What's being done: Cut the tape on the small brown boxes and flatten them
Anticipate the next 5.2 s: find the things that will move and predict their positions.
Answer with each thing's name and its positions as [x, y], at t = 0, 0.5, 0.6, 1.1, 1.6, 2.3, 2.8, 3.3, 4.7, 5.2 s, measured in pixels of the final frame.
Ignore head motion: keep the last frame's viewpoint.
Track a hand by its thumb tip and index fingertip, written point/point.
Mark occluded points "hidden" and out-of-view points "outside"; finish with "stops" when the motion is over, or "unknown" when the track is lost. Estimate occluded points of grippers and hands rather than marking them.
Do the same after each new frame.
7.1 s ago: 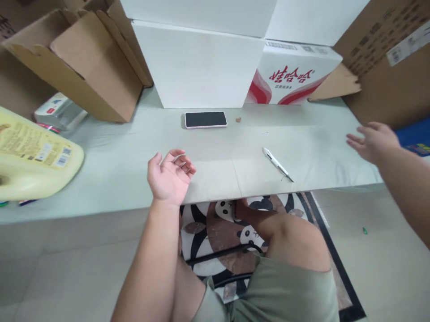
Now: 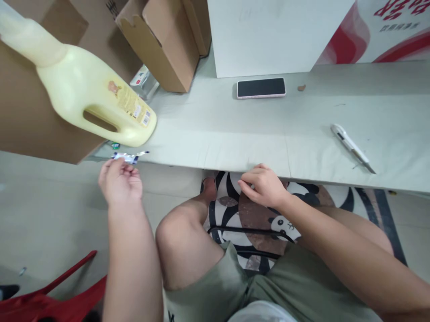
small brown cardboard box: [161, 45] [161, 45] [161, 45] [161, 45] [161, 45] [161, 45] [167, 44] [253, 151] [254, 120] [285, 120]
right hand: [239, 181]/[248, 191] [237, 181]/[247, 191] [237, 181]/[247, 191] [245, 177]/[252, 188] [260, 162]/[257, 164] [174, 80]/[162, 68] [169, 56]/[165, 57] [312, 166]/[291, 159] [337, 149]/[311, 130] [323, 166]/[324, 132]

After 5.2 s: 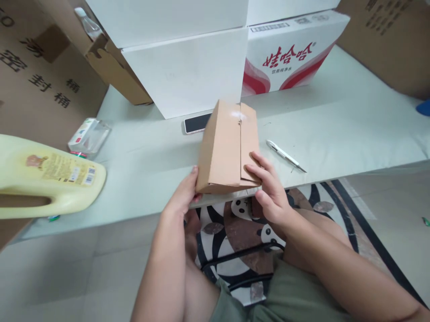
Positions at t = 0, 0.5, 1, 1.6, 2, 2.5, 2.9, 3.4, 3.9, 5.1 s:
small brown cardboard box: [228, 150] [213, 169] [212, 170] [239, 185] [231, 187] [231, 185] [231, 185] [234, 183] [227, 181] [215, 152]
white utility knife: [286, 156] [286, 156] [271, 154] [288, 172] [251, 176] [247, 178] [248, 178] [255, 161] [259, 153] hidden
left hand: [202, 163]/[205, 180] [191, 170]/[196, 153] [182, 171]/[195, 155] [214, 185]/[222, 166] [213, 187]/[221, 168] [212, 188]/[221, 167] [212, 188]/[221, 168] [205, 186]/[215, 168] [196, 187]/[203, 166] [166, 164]/[175, 160]
right hand: [255, 193]/[245, 166] [243, 205]/[227, 190] [272, 166]/[269, 157] [263, 163]/[265, 159] [234, 176]/[235, 167] [236, 176]/[234, 174] [238, 177]/[235, 176] unknown

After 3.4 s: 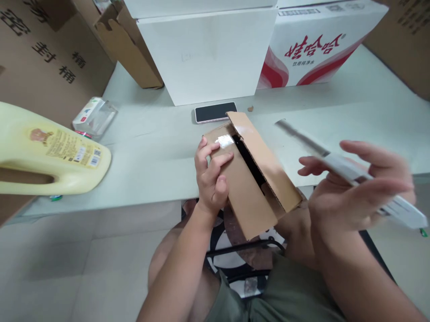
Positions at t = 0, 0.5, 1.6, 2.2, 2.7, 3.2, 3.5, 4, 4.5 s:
small brown cardboard box: [250, 175] [239, 173] [228, 143] [233, 146] [212, 169] [209, 157] [218, 149] [397, 126] [361, 54]
left hand: [221, 176]/[232, 158] [211, 176]/[218, 155] [179, 150]/[186, 147] [178, 148]/[184, 149] unknown

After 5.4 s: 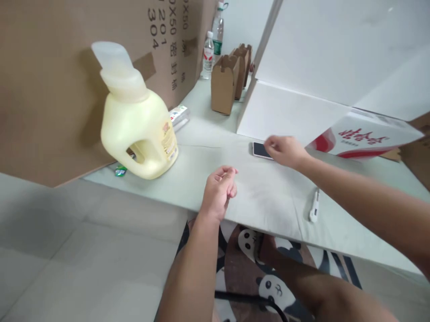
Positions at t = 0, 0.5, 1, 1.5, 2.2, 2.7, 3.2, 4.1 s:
small brown cardboard box: [226, 83] [223, 90] [253, 164] [330, 198] [324, 192] [316, 198] [292, 179] [315, 187]
left hand: [240, 166]/[235, 175] [227, 160]/[234, 167] [203, 165]/[203, 164] [279, 165]/[271, 172] [309, 177]/[290, 185] [301, 179]/[290, 166] [275, 169]/[274, 162] [293, 182]/[283, 192]
right hand: [265, 147]/[263, 149] [220, 89]/[230, 81] [304, 190]/[298, 190] [379, 226]/outside [374, 217]/[386, 197] [389, 226]/[370, 217] [360, 209]/[348, 194] [369, 241]/[357, 194]

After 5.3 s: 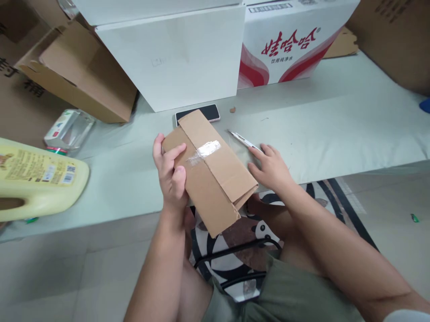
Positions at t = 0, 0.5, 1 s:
small brown cardboard box: [208, 172] [212, 171] [225, 172]
white utility knife: [246, 143] [245, 147] [248, 194]
left hand: [180, 168]/[189, 152] [181, 169]/[187, 149] [201, 171]/[201, 152]
right hand: [248, 161]/[247, 150] [260, 157]/[252, 151] [260, 206]/[255, 196]

